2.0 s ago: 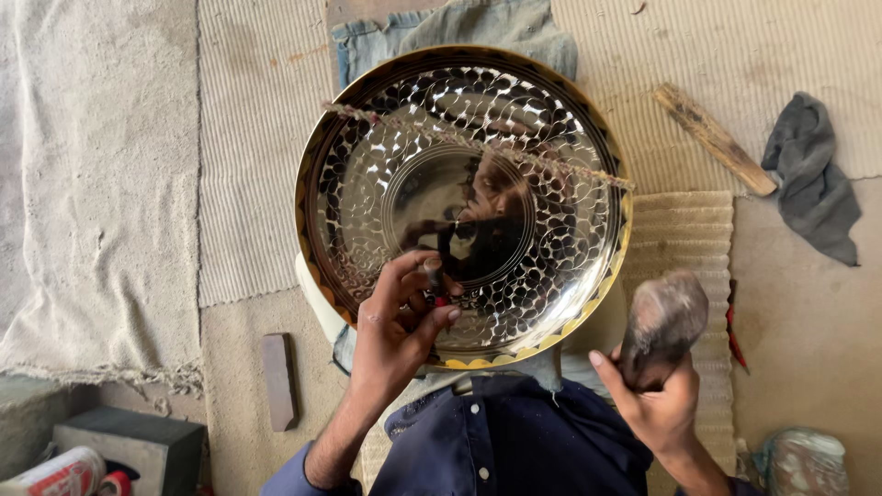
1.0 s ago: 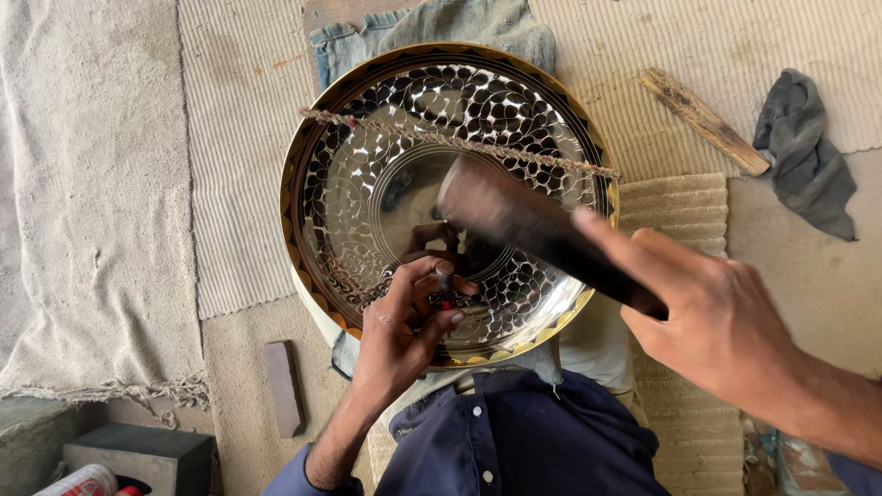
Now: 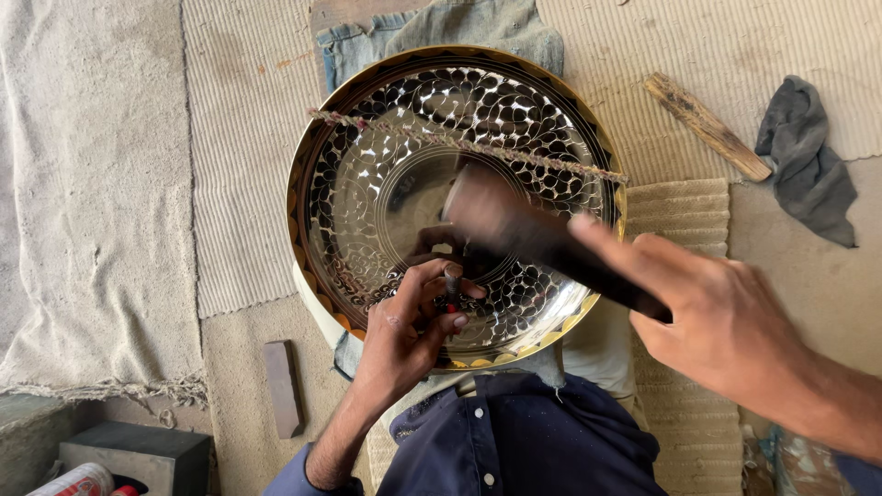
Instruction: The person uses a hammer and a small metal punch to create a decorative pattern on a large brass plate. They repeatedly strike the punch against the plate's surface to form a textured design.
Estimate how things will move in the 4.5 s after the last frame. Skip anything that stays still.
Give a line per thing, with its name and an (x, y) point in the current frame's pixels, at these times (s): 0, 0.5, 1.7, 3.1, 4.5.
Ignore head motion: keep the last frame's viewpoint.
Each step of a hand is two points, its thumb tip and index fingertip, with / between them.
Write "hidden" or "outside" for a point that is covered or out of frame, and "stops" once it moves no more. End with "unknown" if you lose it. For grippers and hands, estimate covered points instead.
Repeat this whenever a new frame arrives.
dark wooden mallet stick: (579, 258) (585, 269) (621, 239) (591, 277) (592, 231)
right hand: (639, 304)/(587, 222) (649, 301)/(579, 234) (633, 293)/(640, 209) (646, 298)/(593, 238) (626, 285)/(587, 217)

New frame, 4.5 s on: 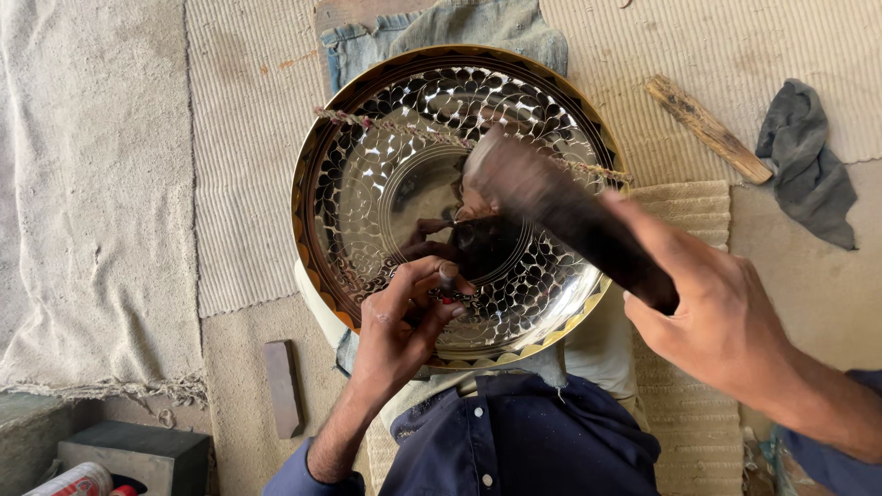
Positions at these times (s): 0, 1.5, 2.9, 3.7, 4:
dark wooden mallet stick: (593, 231) (602, 297) (598, 285) (681, 333) (706, 349)
small metal punch with red band: (446, 289) (454, 296) (451, 292) (467, 283) (491, 303)
left hand: (457, 307)/(446, 267) (460, 313)/(461, 267) (457, 313)/(462, 270) (469, 306)/(475, 257) (494, 328)/(516, 284)
right hand: (627, 286)/(588, 217) (635, 314)/(600, 233) (639, 297)/(594, 242) (613, 343)/(641, 318) (637, 371)/(664, 367)

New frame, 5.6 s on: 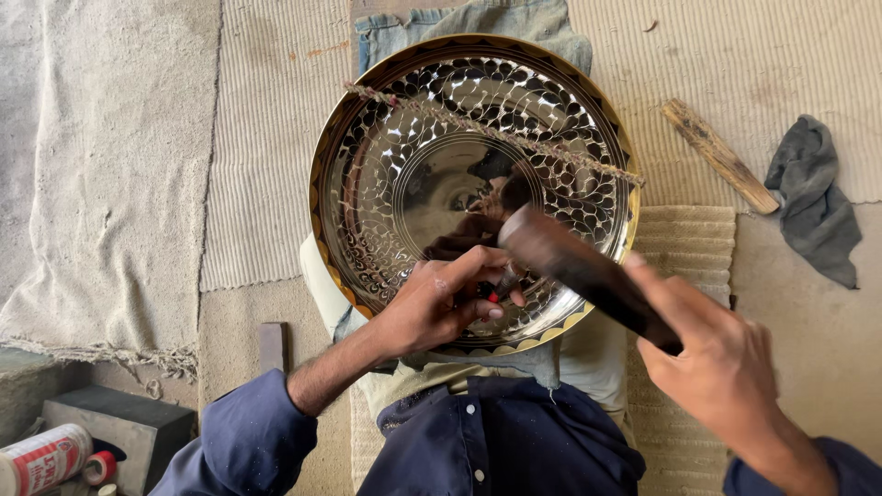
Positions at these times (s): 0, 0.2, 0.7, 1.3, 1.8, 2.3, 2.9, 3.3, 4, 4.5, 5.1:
dark wooden mallet stick: (613, 292) (612, 295) (645, 273) (649, 273) (609, 296) (620, 270) (608, 272) (593, 248) (591, 260) (591, 261) (627, 233)
small metal punch with red band: (502, 287) (502, 288) (503, 287) (506, 289) (506, 289) (471, 276) stops
left hand: (500, 308)/(508, 272) (501, 310)/(510, 274) (499, 309)/(514, 266) (493, 309)/(513, 267) (496, 312)/(515, 271) (476, 291)/(478, 253) (473, 291)/(477, 255) (471, 291)/(479, 254) (470, 293)/(480, 255) (471, 294)/(484, 255) (472, 293)/(476, 256)
right hand: (636, 330)/(643, 248) (642, 326)/(646, 247) (639, 332)/(649, 244) (641, 336)/(646, 248) (643, 336)/(624, 257) (672, 276)/(627, 227) (634, 289)/(603, 222) (638, 291)/(611, 213) (637, 284)/(604, 221) (637, 291)/(622, 209) (644, 288)/(633, 209)

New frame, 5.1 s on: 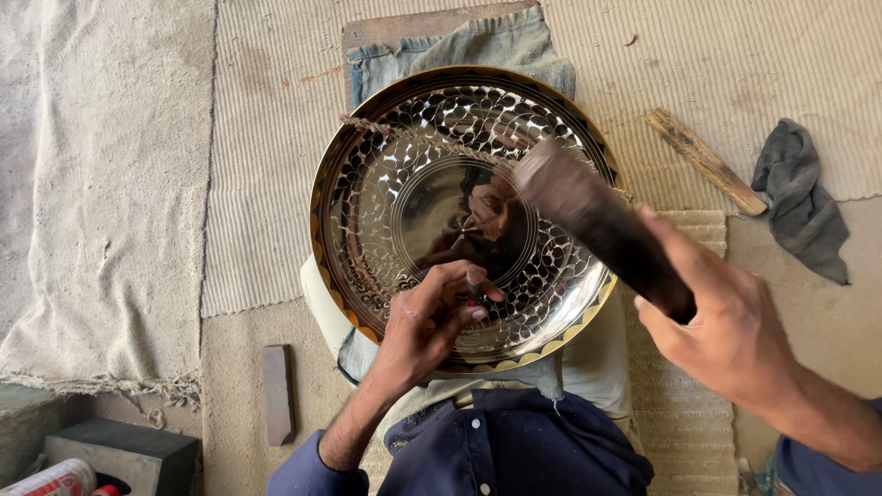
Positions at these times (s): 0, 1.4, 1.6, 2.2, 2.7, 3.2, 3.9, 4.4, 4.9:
dark wooden mallet stick: (620, 244) (596, 274) (602, 275) (604, 276) (608, 241) (595, 275) (666, 303) (618, 301) (630, 237)
left hand: (475, 308)/(477, 273) (482, 301)/(476, 272) (482, 302)/(476, 272) (479, 302)/(479, 267) (478, 301)/(482, 268) (476, 303)/(486, 264) (490, 320)/(486, 274) (493, 320)/(496, 273) (490, 310)/(484, 271)
right hand: (640, 294)/(624, 222) (632, 281)/(584, 234) (634, 280)/(585, 234) (639, 285)/(591, 237) (644, 296)/(610, 231) (648, 297)/(595, 230) (611, 343)/(640, 324) (643, 317)/(632, 241) (650, 287)/(665, 203)

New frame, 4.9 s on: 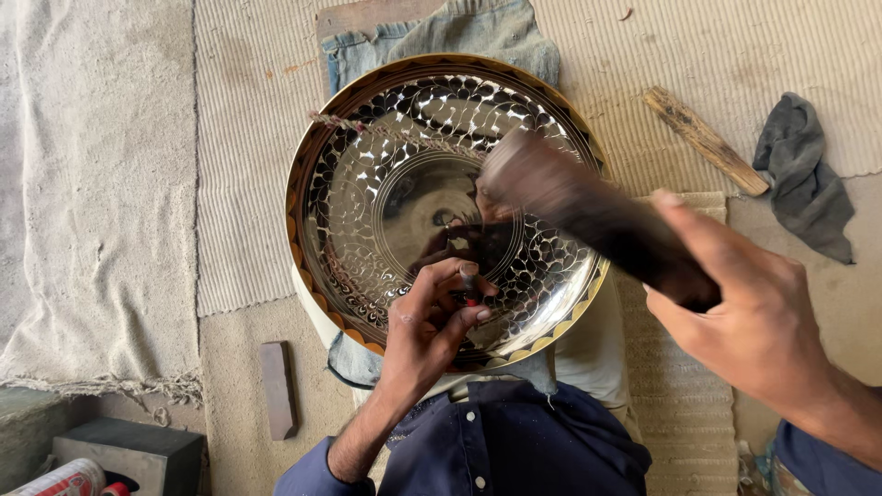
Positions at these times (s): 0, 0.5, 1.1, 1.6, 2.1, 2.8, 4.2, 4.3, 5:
dark wooden mallet stick: (620, 231) (579, 247) (592, 240) (608, 271) (592, 244) (606, 206) (560, 229) (611, 254) (569, 230)
small metal punch with red band: (470, 288) (469, 286) (471, 286) (473, 294) (475, 290) (449, 278) (453, 276) (455, 286) (457, 275)
left hand: (480, 308)/(473, 269) (478, 306)/(473, 268) (480, 306)/(476, 267) (482, 309)/(480, 264) (477, 312)/(480, 270) (471, 298)/(446, 266) (467, 293)/(451, 262) (471, 294)/(451, 268) (471, 294)/(457, 258)
right hand: (643, 283)/(655, 197) (623, 288)/(579, 216) (642, 289)/(590, 221) (661, 291)/(598, 230) (653, 300)/(604, 211) (635, 260)/(642, 179) (617, 256)/(562, 206) (626, 258)/(560, 206) (638, 259)/(569, 205)

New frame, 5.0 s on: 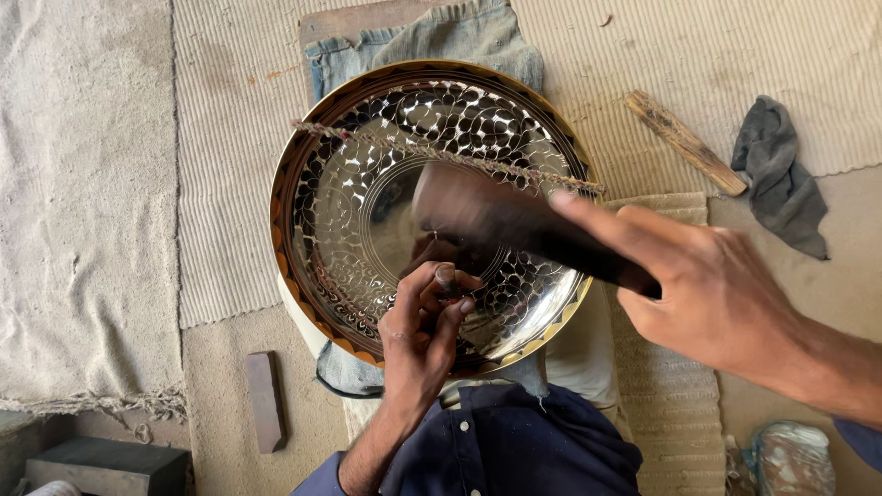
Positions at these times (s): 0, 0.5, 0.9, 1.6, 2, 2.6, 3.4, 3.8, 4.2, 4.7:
dark wooden mallet stick: (558, 237) (598, 276) (699, 334) (739, 411) (685, 404) (692, 373) (698, 359) stops
small metal punch with red band: (446, 284) (449, 306) (452, 293) (512, 350) (509, 358) (513, 347) (514, 346) (515, 348) (514, 349) (492, 299)
left hand: (461, 302)/(446, 266) (466, 310)/(452, 282) (465, 319)/(464, 269) (485, 361)/(543, 334) (488, 374)/(538, 348) (499, 358)/(551, 334) (499, 361)/(548, 334) (500, 364)/(549, 339) (501, 365)/(546, 334) (488, 326)/(508, 295)
right hand: (627, 264)/(559, 213) (637, 281)/(551, 223) (613, 347)/(642, 298) (650, 434)/(698, 408) (642, 419)/(686, 390) (638, 409)/(671, 362) (652, 396)/(680, 335) (658, 393)/(680, 333) (651, 392)/(674, 333) (633, 385)/(670, 340)

